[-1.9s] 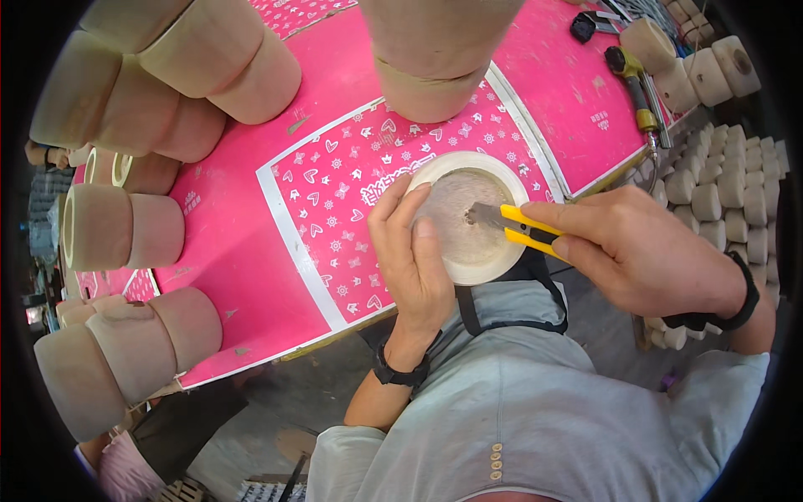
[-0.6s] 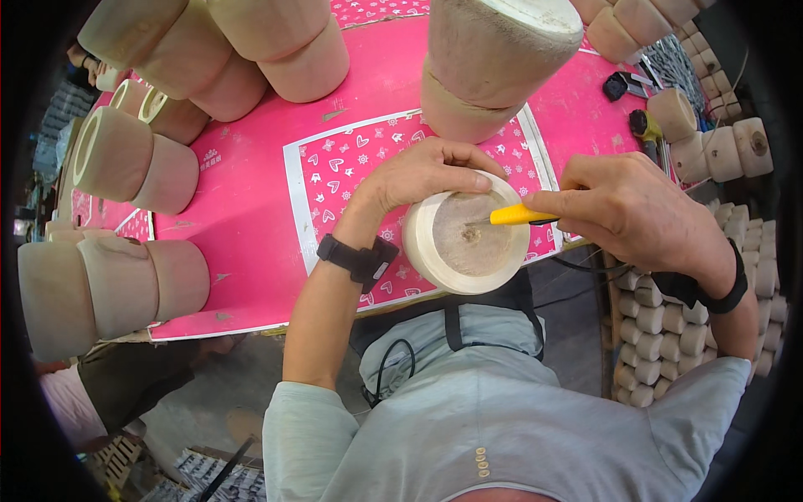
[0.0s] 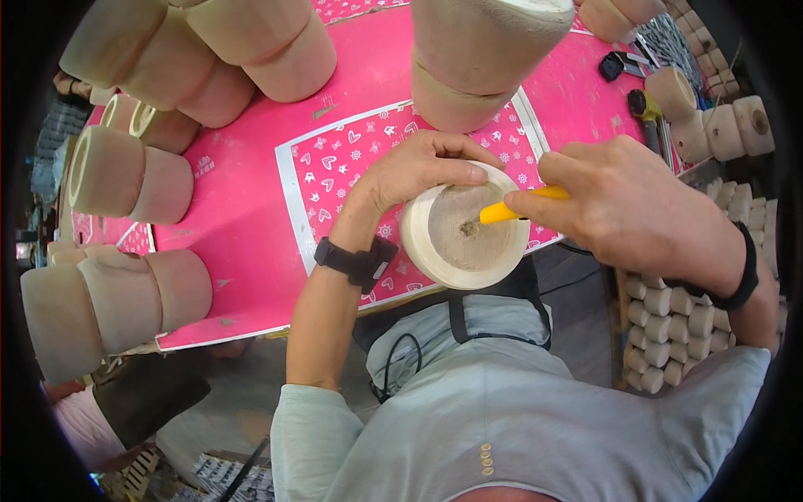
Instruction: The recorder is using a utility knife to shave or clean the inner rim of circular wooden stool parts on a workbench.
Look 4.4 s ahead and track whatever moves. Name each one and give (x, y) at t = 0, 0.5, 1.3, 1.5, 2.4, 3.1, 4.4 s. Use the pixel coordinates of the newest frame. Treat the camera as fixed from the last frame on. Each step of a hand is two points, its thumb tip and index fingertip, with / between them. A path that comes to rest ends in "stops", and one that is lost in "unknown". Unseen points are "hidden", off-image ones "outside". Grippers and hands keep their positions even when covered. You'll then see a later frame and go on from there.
yellow utility knife: (521, 206) (542, 211) (568, 154) (568, 153) (561, 135) (572, 147) (572, 147)
round wooden stool part: (465, 227) (460, 227) (420, 202) (354, 169) (299, 125) (304, 121) (348, 56)
left hand: (485, 180)/(495, 170) (458, 178)/(457, 158) (419, 265)/(406, 234) (358, 220)/(337, 193) (233, 92)/(224, 91) (313, 165)/(286, 128) (358, 96)/(336, 59)
right hand: (568, 217)/(527, 195) (585, 223)/(556, 199) (578, 160)/(571, 147) (579, 162)/(571, 150) (571, 139)/(573, 131) (473, 167)/(466, 156) (521, 85)/(503, 72)

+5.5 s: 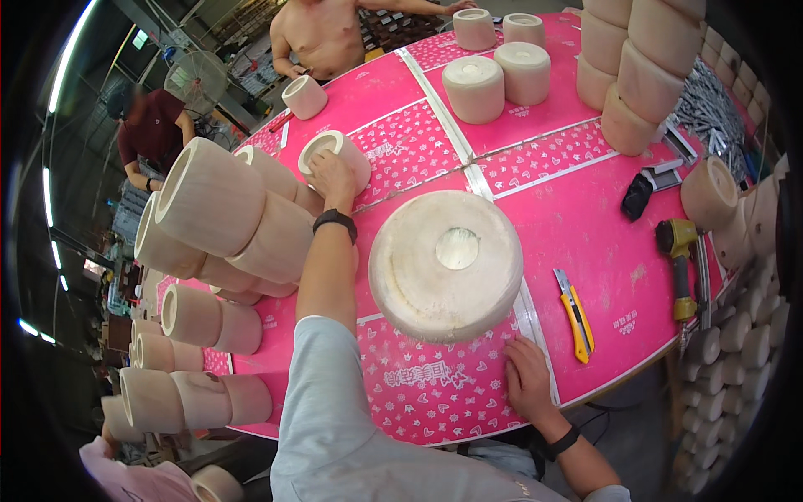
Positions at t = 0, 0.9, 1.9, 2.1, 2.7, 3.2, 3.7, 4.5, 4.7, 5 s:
yellow utility knife: (575, 318) (575, 318) (575, 318) (578, 300) (603, 346) (510, 406) (445, 426) (408, 441) stops
round wooden stool part: (335, 164) (316, 224) stops
round wooden stool part: (445, 265) (449, 268) (431, 402) (434, 398) (421, 398) (427, 395) (426, 397) (419, 404) stops
left hand: (347, 167)/(328, 154) (382, 270)/(407, 242) (407, 420)/(386, 371) (401, 400)/(394, 359) (408, 392)/(426, 353) (407, 388)/(404, 349) (398, 383)/(404, 351) (388, 399)/(382, 368) (390, 412)/(382, 379) (392, 399)/(393, 368)
right hand: (511, 364)/(510, 349) (537, 267)/(500, 255) (571, 357)/(578, 330) (584, 315)/(597, 292) (605, 347)/(604, 336) (531, 416)/(527, 381) (473, 435)/(455, 407) (434, 451)/(437, 434) (435, 446)/(435, 420) (432, 450)/(436, 427)

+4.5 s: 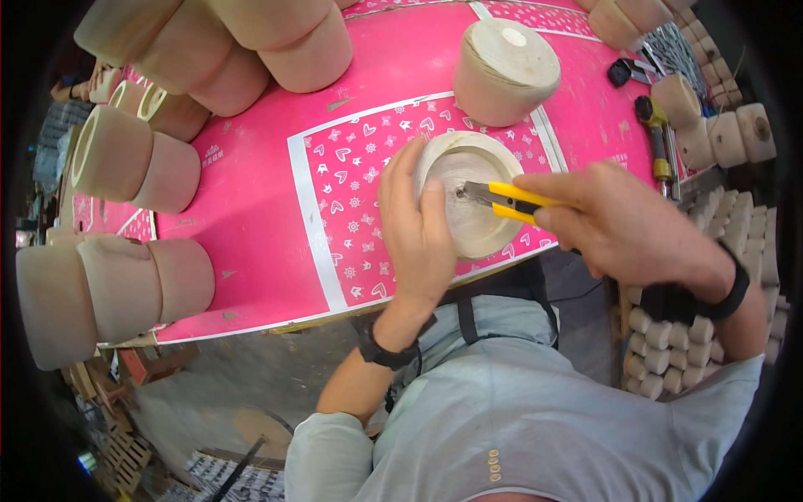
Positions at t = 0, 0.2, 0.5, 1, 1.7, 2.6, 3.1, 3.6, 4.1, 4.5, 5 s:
yellow utility knife: (518, 203) (526, 194) (520, 202) (520, 208) (529, 214) (522, 231) (546, 217) (539, 215) (527, 217) (543, 212) (533, 219)
round wooden stool part: (468, 195) (473, 198) (475, 199) (470, 201) (463, 208) (473, 216) (469, 218) (477, 210) (483, 211) stops
left hand: (435, 182)/(418, 143) (440, 201)/(419, 159) (441, 180)/(438, 140) (432, 197)/(422, 155) (424, 233)/(398, 190) (415, 210)/(434, 176) (462, 189)/(472, 154) (434, 189)/(441, 153) (447, 210)/(461, 175) (437, 200)/(430, 153) (449, 193)/(461, 158)
right hand: (560, 210)/(540, 199) (556, 202)/(533, 178) (554, 212)/(528, 196) (557, 220)/(544, 219) (571, 222)/(541, 205) (566, 246)/(549, 236) (588, 225)/(560, 221) (572, 225)/(547, 207) (574, 244)/(549, 217) (580, 234)/(552, 205) (569, 234)/(546, 210)

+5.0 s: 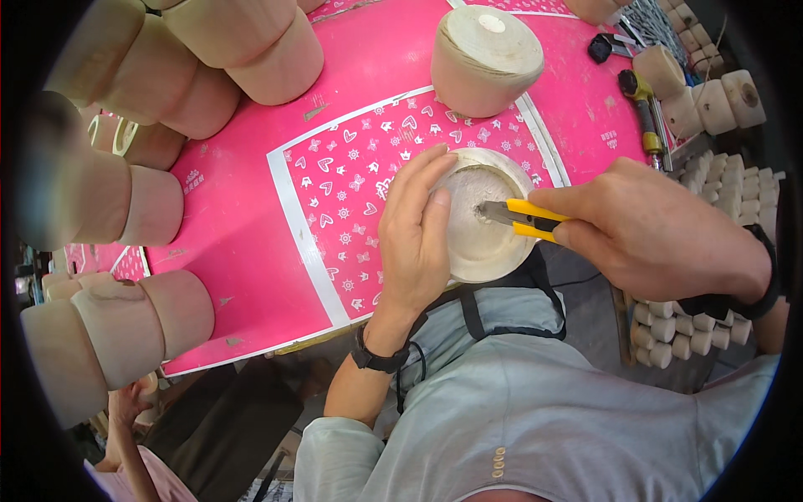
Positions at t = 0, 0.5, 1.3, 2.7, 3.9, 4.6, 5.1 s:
yellow utility knife: (536, 220) (545, 213) (578, 173) (551, 207) (555, 222) (597, 161) (578, 139)
left hand: (442, 195)/(452, 157) (446, 195)/(456, 158) (465, 174)/(466, 146) (437, 209)/(436, 165) (444, 220)/(426, 176) (453, 218)/(445, 189) (495, 277)/(482, 241)
right hand: (574, 232)/(547, 206) (590, 232)/(559, 202) (607, 170)/(578, 142) (589, 221)/(560, 204) (581, 224)/(544, 212) (618, 175)/(589, 145) (586, 142)/(576, 130)

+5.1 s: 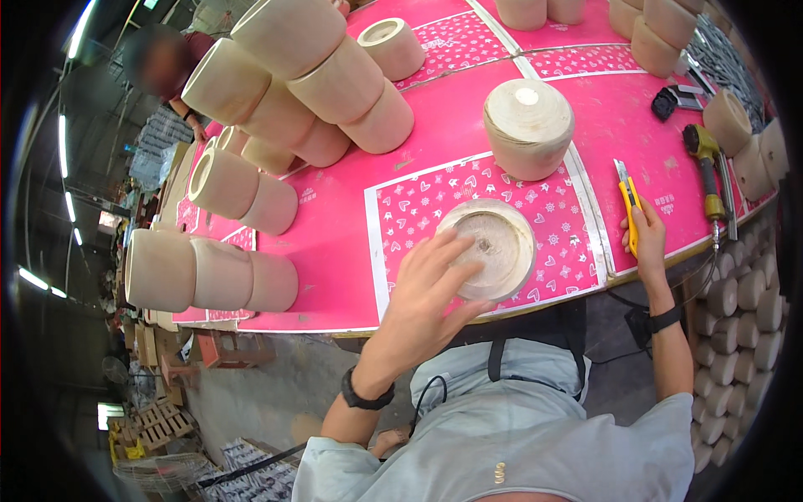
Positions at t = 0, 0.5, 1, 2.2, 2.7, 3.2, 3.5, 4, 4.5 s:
yellow utility knife: (630, 203) (633, 204) (633, 207) (479, 244) (484, 250) (520, 228) (623, 182) (641, 193) (635, 194)
left hand: (487, 308)/(478, 276) (504, 286)/(490, 257) (504, 291)/(488, 251) (467, 234)/(474, 200) (469, 234)/(475, 199) (470, 232)/(476, 198) (460, 235)/(459, 203) (522, 296)/(500, 250) (501, 305)/(495, 279)
right hand: (636, 206)/(631, 194) (638, 210)/(634, 196) (643, 210)/(639, 196) (552, 248)/(541, 236) (555, 258)/(536, 237) (577, 234)/(557, 206) (645, 184)/(636, 187) (649, 200)/(651, 192) (644, 212)/(651, 200)

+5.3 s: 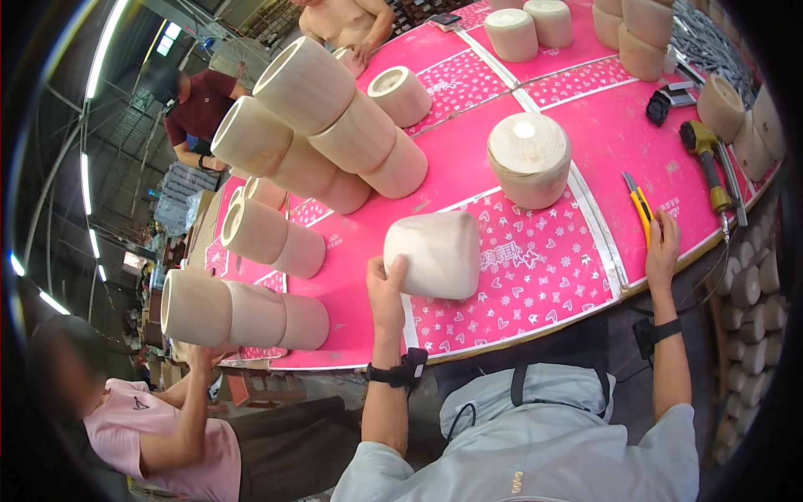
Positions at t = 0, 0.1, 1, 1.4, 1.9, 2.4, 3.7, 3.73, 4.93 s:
yellow utility knife: (641, 208) (641, 208) (641, 208) (641, 208) (641, 208) (641, 208) (641, 208) (641, 208) (660, 205)
round wooden stool part: (433, 255) (430, 254) (447, 221) (424, 77) (406, 99) (412, 107) stops
round wooden stool part: (528, 159) (528, 159) (528, 159) (528, 159) (528, 159) (528, 159) (517, 257) (523, 257) (526, 252)
left hand: (402, 256)/(397, 255) (394, 257)/(392, 257) (472, 253)/(445, 222) (445, 111)/(420, 79) (420, 107)/(406, 91) (415, 108)/(407, 104) (507, 308)/(470, 237) (508, 311)/(477, 239) (519, 269)/(491, 207)
right hand: (657, 224)/(659, 211) (656, 222)/(659, 209) (655, 223)/(656, 211) (656, 228)/(656, 217) (652, 234)/(654, 221) (651, 232)/(654, 220) (553, 290)/(558, 227) (556, 290)/(560, 228) (654, 214)/(652, 207)

